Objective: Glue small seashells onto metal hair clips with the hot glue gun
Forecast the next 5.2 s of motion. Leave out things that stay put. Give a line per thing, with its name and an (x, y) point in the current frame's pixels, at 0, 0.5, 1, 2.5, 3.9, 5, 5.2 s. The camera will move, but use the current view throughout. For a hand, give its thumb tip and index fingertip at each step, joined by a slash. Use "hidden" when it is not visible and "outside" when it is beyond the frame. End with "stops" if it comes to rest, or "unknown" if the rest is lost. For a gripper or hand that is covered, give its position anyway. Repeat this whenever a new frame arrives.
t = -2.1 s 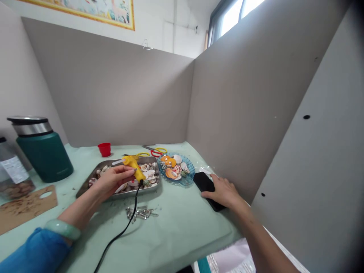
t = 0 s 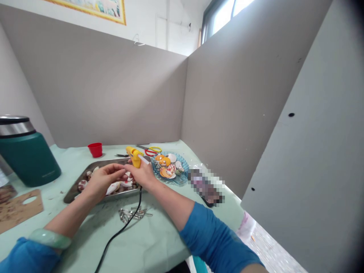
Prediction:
yellow hot glue gun: (135, 156) (136, 155) (139, 155) (134, 166) stops
metal hair clip: hidden hidden (127, 167) (112, 162) stops
left hand: (127, 172)/(125, 169) (127, 170)/(125, 170) (128, 169)/(126, 169) (113, 163)/(110, 163) stops
right hand: (125, 166)/(128, 161) (126, 167)/(129, 162) (128, 164)/(131, 162) (125, 176)/(127, 179) stops

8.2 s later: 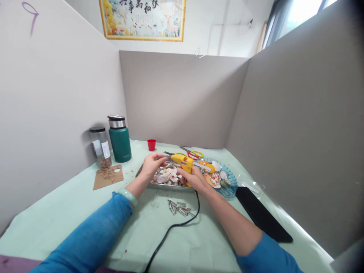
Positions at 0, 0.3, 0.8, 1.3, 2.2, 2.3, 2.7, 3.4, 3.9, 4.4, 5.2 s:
yellow hot glue gun: (185, 162) (185, 162) (185, 162) (185, 163) (186, 163) (188, 162) (192, 160) (189, 161) (195, 158) stops
metal hair clip: (168, 156) (167, 156) (167, 156) (167, 157) (168, 157) (168, 157) (176, 164) (178, 171) (182, 165) stops
small seashell: hidden hidden hidden hidden hidden hidden hidden hidden hidden (166, 163) (178, 164)
left hand: (169, 158)/(165, 157) (168, 158)/(165, 157) (168, 158)/(165, 157) (168, 158)/(165, 157) (168, 157)/(165, 157) (169, 157)/(166, 157) (175, 166)/(174, 165) (178, 173)/(179, 173) (158, 167)/(160, 167) (166, 165)/(166, 164) (177, 168)/(178, 164)
right hand: (178, 170)/(178, 175) (177, 170)/(178, 175) (178, 170)/(178, 175) (177, 171)/(178, 176) (178, 169)/(178, 174) (179, 167)/(179, 171) (183, 165)/(182, 166) (181, 173)/(179, 169) (185, 166)/(186, 162) stops

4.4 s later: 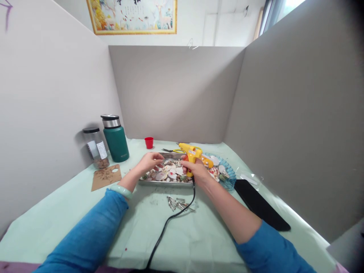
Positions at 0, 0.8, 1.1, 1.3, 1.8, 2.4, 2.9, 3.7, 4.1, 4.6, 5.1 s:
yellow hot glue gun: (192, 153) (193, 153) (192, 153) (192, 154) (191, 154) (189, 154) (188, 154) (189, 155) (190, 155) (189, 154) (185, 155)
metal hair clip: (179, 161) (178, 161) (178, 162) (178, 162) (179, 163) (178, 163) (178, 164) (176, 162) (178, 161) (177, 162) (174, 156)
small seashell: (163, 160) (174, 161) (176, 162) (177, 162) (177, 162) (177, 162) (177, 163) (175, 161) (176, 161) (176, 161) (172, 155)
left hand: (164, 162)/(164, 161) (174, 165)/(175, 161) (178, 164)/(175, 162) (179, 164)/(175, 164) (180, 165)/(175, 164) (181, 166)/(175, 165) (180, 166)/(175, 166) (173, 163)/(172, 160) (174, 163)/(172, 161) (174, 163)/(172, 161) (172, 157)/(171, 153)

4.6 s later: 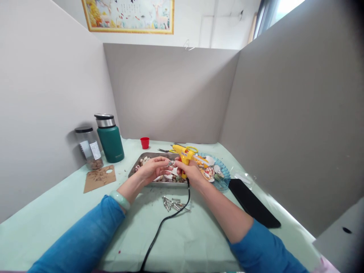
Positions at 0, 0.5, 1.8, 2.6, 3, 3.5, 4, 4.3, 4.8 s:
yellow hot glue gun: (185, 155) (181, 156) (170, 162) (185, 155) (184, 155) (185, 155) stops
small seashell: (172, 162) (168, 155) hidden hidden hidden hidden hidden hidden hidden
left hand: (170, 163)/(168, 162) (168, 157)/(167, 153) (201, 128)/(202, 128) (142, 160)/(145, 159) (152, 166)/(152, 166) (164, 158)/(166, 158) (162, 169)/(162, 168) (153, 167)/(155, 166) (150, 166)/(151, 166)
right hand: (176, 162)/(177, 160) (174, 165)/(175, 160) (171, 170)/(170, 165) (177, 162)/(178, 159) (176, 162)/(177, 160) (176, 162)/(178, 159) stops

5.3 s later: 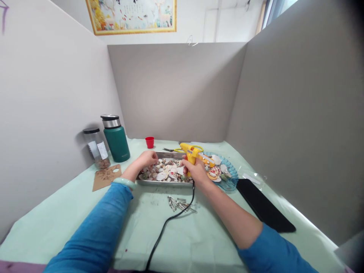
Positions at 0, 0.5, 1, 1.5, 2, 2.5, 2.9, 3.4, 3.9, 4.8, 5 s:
left hand: (156, 162)/(158, 162) (160, 173)/(162, 170) (154, 181)/(155, 178) (150, 166)/(152, 165) (154, 164)/(157, 163) (161, 169)/(162, 169) (177, 159)/(177, 157) (165, 167)/(166, 166) (155, 170)/(158, 170) (156, 168)/(156, 168) (155, 167)/(155, 167)

